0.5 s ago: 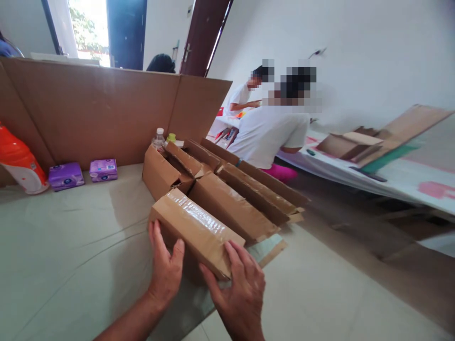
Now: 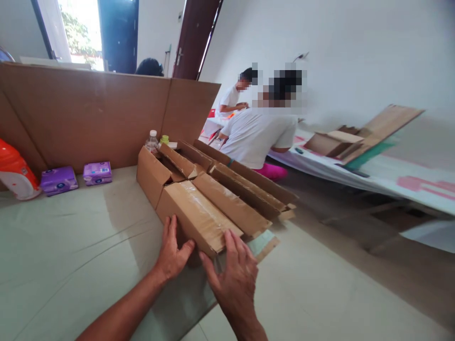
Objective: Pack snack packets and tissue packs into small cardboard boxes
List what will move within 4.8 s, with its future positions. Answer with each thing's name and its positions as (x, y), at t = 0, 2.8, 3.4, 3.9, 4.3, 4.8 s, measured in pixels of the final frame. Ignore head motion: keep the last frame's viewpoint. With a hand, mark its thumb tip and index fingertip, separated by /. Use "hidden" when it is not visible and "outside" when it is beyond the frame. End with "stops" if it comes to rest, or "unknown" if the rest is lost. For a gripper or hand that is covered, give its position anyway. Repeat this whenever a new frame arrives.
small taped cardboard box: (198, 220) hidden (5, 269) (5, 269) (5, 269) hidden
right hand: (202, 251)/(226, 229) outside outside outside outside outside

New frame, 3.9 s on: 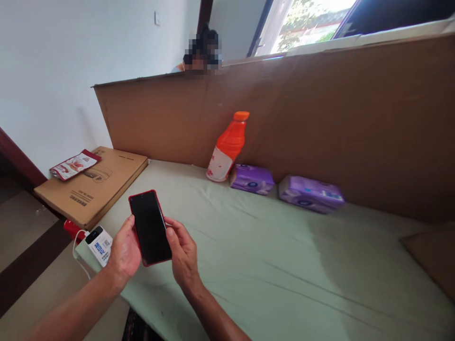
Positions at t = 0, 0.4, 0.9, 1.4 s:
smartphone in red case: (150, 227) (146, 228) (131, 231) (128, 232)
left hand: (134, 215)/(144, 212) (129, 215)/(141, 211) (118, 219)/(123, 217) (116, 220)/(119, 220)
right hand: (168, 228)/(162, 220) (167, 229)/(155, 219) (168, 235)/(155, 237) (174, 239)/(161, 246)

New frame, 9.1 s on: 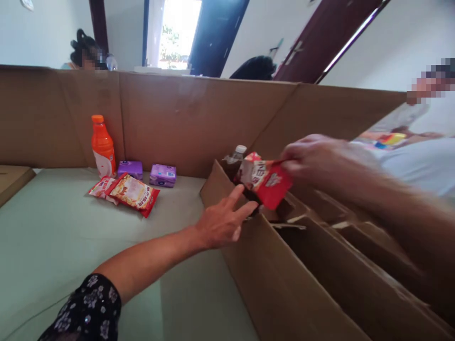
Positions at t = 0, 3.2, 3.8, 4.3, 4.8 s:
small taped cardboard box: (306, 282) (306, 282) (306, 282) (221, 279) (243, 282)
red and white snack packet: (265, 180) (167, 175) stops
white snack pouch with red trim: hidden (374, 166) (142, 172) (134, 179) (134, 179)
right hand: (284, 164)/(279, 167) outside (290, 184)/(286, 185) unknown

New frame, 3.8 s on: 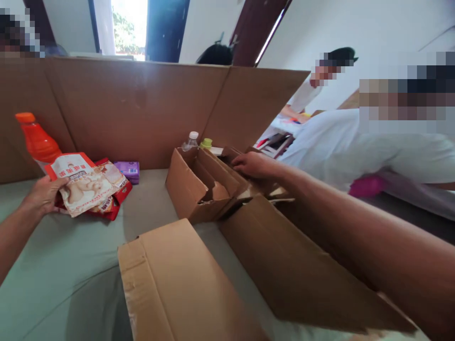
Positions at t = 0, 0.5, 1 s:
small taped cardboard box: (181, 287) (183, 286) (189, 277)
white snack pouch with red trim: (80, 184) (67, 195) (67, 195)
left hand: (72, 172)/(64, 178) (139, 320)/(150, 320) (227, 278)/(226, 286)

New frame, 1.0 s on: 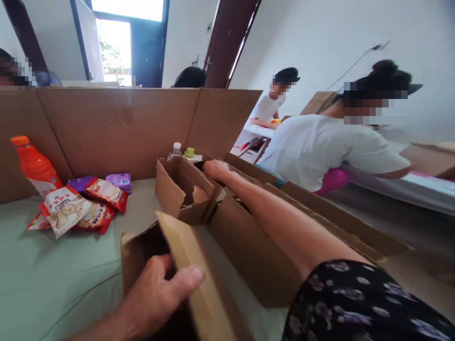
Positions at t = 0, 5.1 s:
small taped cardboard box: (183, 279) (223, 263)
left hand: (201, 266)/(207, 277) (108, 192)/(108, 181)

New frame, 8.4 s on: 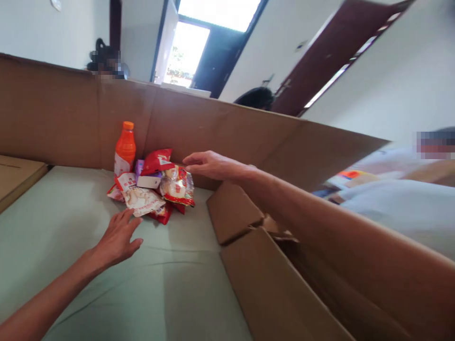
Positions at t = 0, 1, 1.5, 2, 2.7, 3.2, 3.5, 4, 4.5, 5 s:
small taped cardboard box: (284, 289) (144, 306) (128, 292) (124, 246) (139, 254) (129, 253) (136, 264) (149, 267) (145, 261) (146, 257)
clear and red rice cracker bag: (178, 186) (178, 186) (178, 186) (178, 186) (182, 186) (250, 158) (141, 193) (146, 243) (137, 258) (130, 248)
left hand: (136, 239)/(141, 222) (47, 322)/(67, 281) outside/(59, 319) (90, 277)/(82, 263) (91, 281)/(88, 273) (72, 290)/(55, 256) (100, 261)/(104, 257) (104, 268)/(103, 262) (108, 280)/(110, 266) (97, 284)/(94, 247)
right hand: (184, 168)/(181, 167) outside (162, 322)/(158, 282) (158, 295)/(153, 269) (188, 181)/(190, 186) (269, 173)/(268, 173) (177, 208)/(176, 202) (161, 232)/(162, 237) (151, 247)/(140, 235) (147, 244)/(132, 238)

